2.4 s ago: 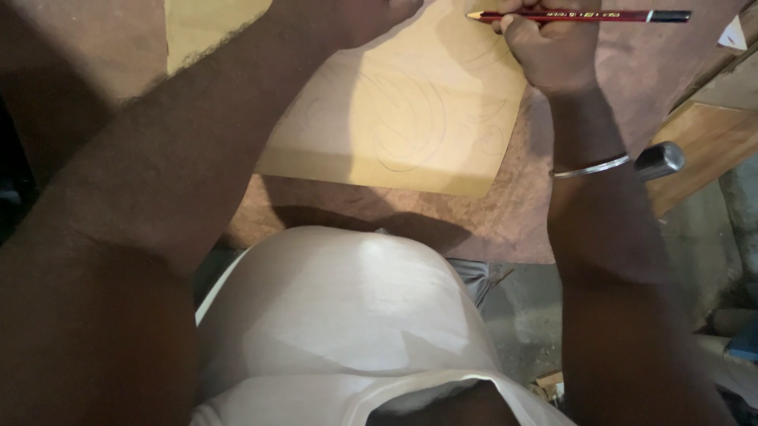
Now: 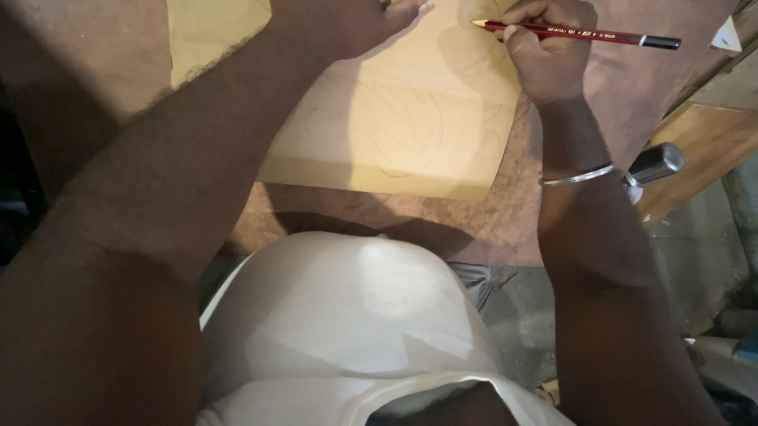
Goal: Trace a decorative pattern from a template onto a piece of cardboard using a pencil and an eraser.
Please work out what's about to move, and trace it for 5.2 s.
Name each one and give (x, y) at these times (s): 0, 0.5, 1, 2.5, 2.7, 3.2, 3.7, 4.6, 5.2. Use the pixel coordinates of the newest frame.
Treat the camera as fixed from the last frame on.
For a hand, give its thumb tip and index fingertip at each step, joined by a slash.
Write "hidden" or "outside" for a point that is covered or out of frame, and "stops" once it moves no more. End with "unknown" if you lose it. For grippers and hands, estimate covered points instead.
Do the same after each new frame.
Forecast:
red pencil with black end: (576, 33) (570, 31) (571, 29) (575, 29) (570, 30) (583, 39) (549, 105) (523, 38) (537, 84)
tan cardboard sheet: (373, 80) (373, 80) (373, 80) (373, 80) (373, 80) (373, 80) (418, 89) (504, 105) (505, 94)
right hand: (515, 24)/(510, 28) (511, 18)/(504, 20) (512, 15)/(505, 20) (511, 23)/(508, 25) (509, 20)/(505, 23) (528, 18)/(528, 15) (529, 59)/(535, 48) (554, 54)/(544, 41) (487, 60)/(487, 57)

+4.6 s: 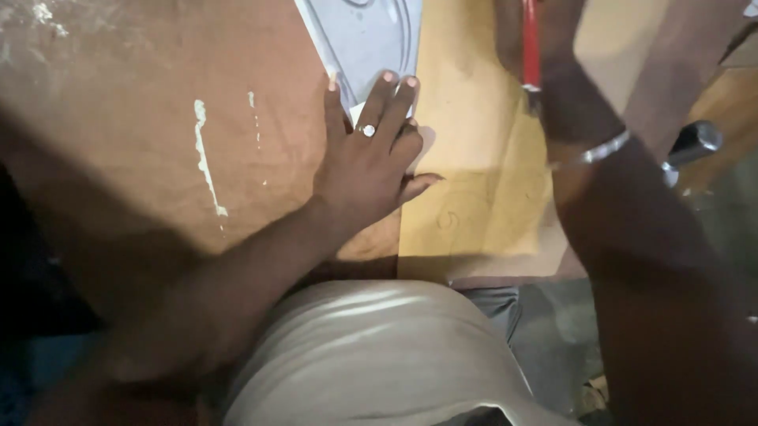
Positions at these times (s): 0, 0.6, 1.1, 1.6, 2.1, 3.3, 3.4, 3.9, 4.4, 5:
red pencil with black end: (531, 41) (549, 113) (556, 125) (557, 128) (560, 128) (551, 127) (551, 127) (549, 130) stops
printed floral pattern template: (367, 47) (374, 8) stops
left hand: (431, 183)/(410, 134) (434, 183)/(433, 113) (436, 182)/(428, 120) stops
right hand: (567, 56)/(554, 41) (491, 92)/(491, 87) (487, 96)/(495, 99) (485, 97)/(494, 99) (490, 98)/(497, 96) (485, 94)/(493, 93) (486, 92)/(494, 90) (487, 97)/(494, 93) (488, 100)/(492, 94) (489, 90)/(497, 88)

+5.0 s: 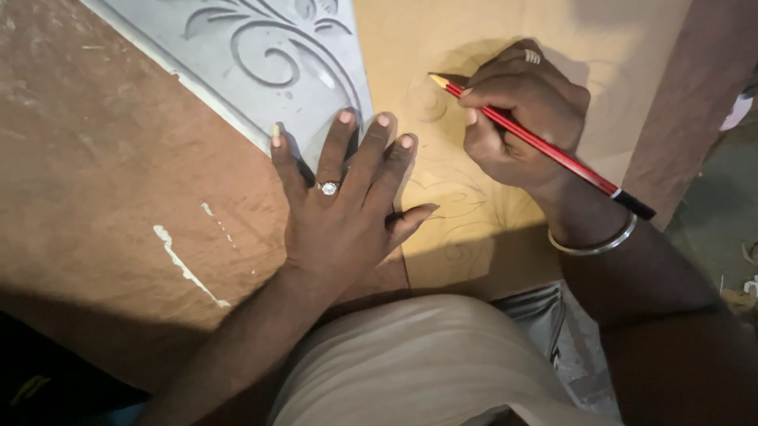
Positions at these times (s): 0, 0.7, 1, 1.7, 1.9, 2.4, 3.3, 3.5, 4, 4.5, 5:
red pencil with black end: (541, 144) (551, 147) (554, 148) (543, 144) (542, 143) (547, 145) (561, 144) (554, 143) (551, 138) (557, 138) (604, 124)
right hand: (462, 99)/(471, 98) (486, 91)/(488, 89) (484, 94)/(491, 90) (474, 93)/(479, 89) (468, 95)/(475, 93) (466, 106)/(473, 105) (475, 111)/(477, 114) (467, 108)/(474, 105) (478, 95)/(482, 91) (490, 90)/(491, 85) (514, 89)/(523, 80)

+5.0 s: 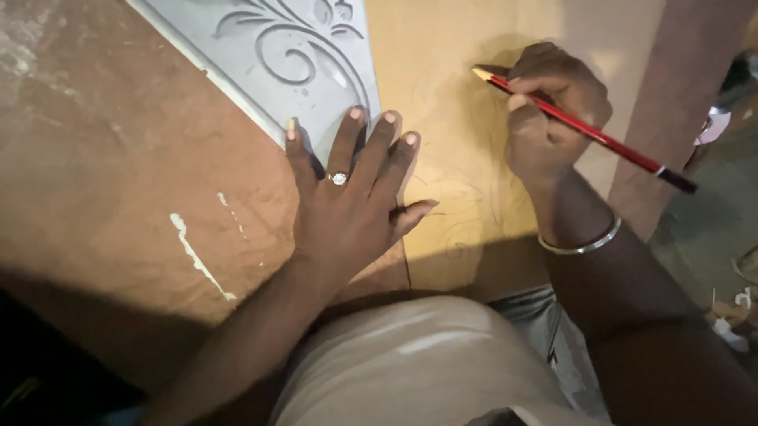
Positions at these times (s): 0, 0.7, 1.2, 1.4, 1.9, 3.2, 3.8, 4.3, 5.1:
red pencil with black end: (583, 128) (445, 178) (370, 187) (366, 185) (351, 174) (352, 125) (356, 157) (368, 192) (374, 198)
tan cardboard sheet: (503, 124) (503, 124) (503, 124) (496, 124) (503, 123) (524, 91) (519, 115) (520, 155) (516, 171)
printed floral pattern template: (287, 50) (287, 50) (287, 50) (287, 50) outside (275, 6) (273, 10) (292, 42) (303, 58)
small white eraser: hidden hidden hidden hidden hidden (483, 260) (518, 238) (485, 71) (451, 80)
left hand: (431, 204)/(405, 142) (416, 192)/(410, 137) (394, 189)/(398, 170) (392, 187)/(391, 161) (413, 196)/(405, 126) (427, 143)/(407, 57) (423, 172)/(410, 98) (424, 209)/(420, 144) (423, 212)/(419, 145)
right hand: (502, 98)/(509, 90) (445, 218)/(466, 225) (452, 280)/(438, 255) (473, 302)/(444, 282) (462, 306)/(436, 282) (480, 305)/(472, 272) (518, 256)/(519, 228) (473, 89)/(500, 44) (448, 90)/(464, 59)

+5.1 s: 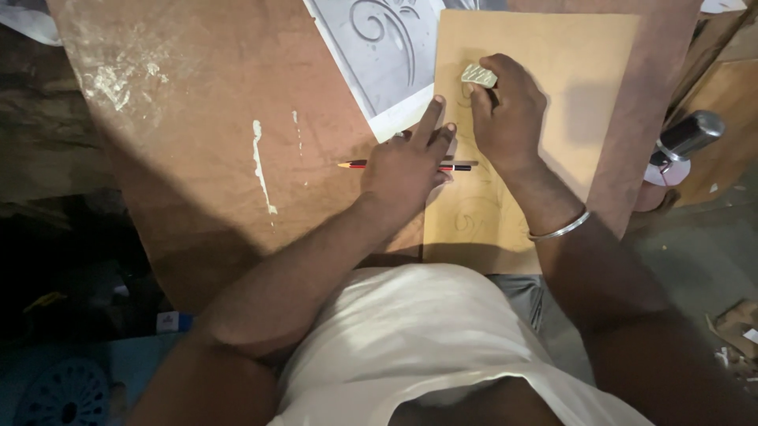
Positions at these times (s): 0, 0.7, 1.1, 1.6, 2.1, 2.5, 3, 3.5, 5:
right hand: (475, 85)/(490, 60) (478, 81)/(489, 60) (469, 97)/(474, 75) (480, 85)/(488, 66) (471, 93)/(476, 75) (473, 93)/(475, 74) (472, 91)/(474, 73) (480, 86)/(485, 69) (482, 74)/(491, 66)

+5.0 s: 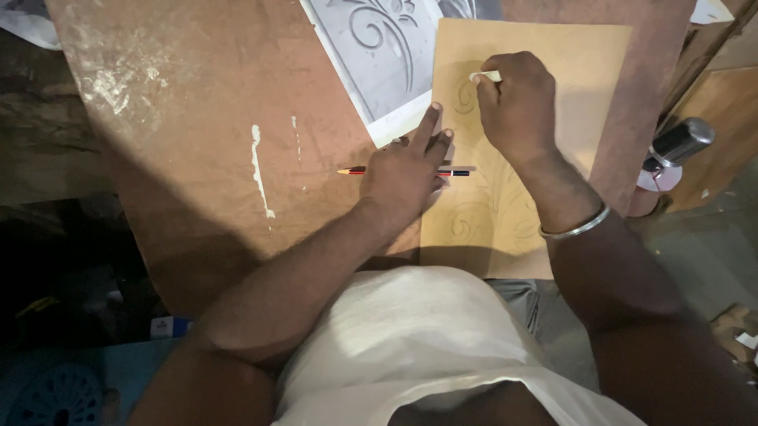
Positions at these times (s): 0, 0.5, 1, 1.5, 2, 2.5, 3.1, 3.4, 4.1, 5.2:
red pencil with black end: (404, 172) (402, 172) (402, 170) (406, 163) (408, 164) (376, 150) (438, 163) (461, 136) (494, 175) (467, 186)
tan cardboard sheet: (518, 148) (518, 148) (518, 148) (518, 148) (518, 148) (518, 148) (518, 148) (518, 148) (520, 142) (499, 130)
printed floral pattern template: (375, 50) (375, 50) (375, 50) (375, 50) (375, 50) (375, 50) (375, 50) (375, 50) (386, 13) outside
small white eraser: (486, 77) (466, 87) (523, 130) (430, 253) (423, 254) stops
left hand: (439, 189)/(443, 133) (439, 188)/(443, 132) (441, 185)/(444, 129) (432, 175)/(445, 131) (432, 167)/(443, 129) (405, 127)/(411, 133) (478, 138)/(473, 132) (464, 147)/(461, 102) (439, 154)/(455, 106) (435, 100)/(435, 34)
right hand: (479, 77)/(487, 69) (465, 94)/(465, 81) (516, 143)/(532, 127) (439, 260)/(448, 243) (482, 127)/(504, 81) (438, 142)/(439, 116) (440, 188)/(438, 175) (456, 174)/(455, 172) (479, 166)/(491, 136) (448, 183)/(454, 160)

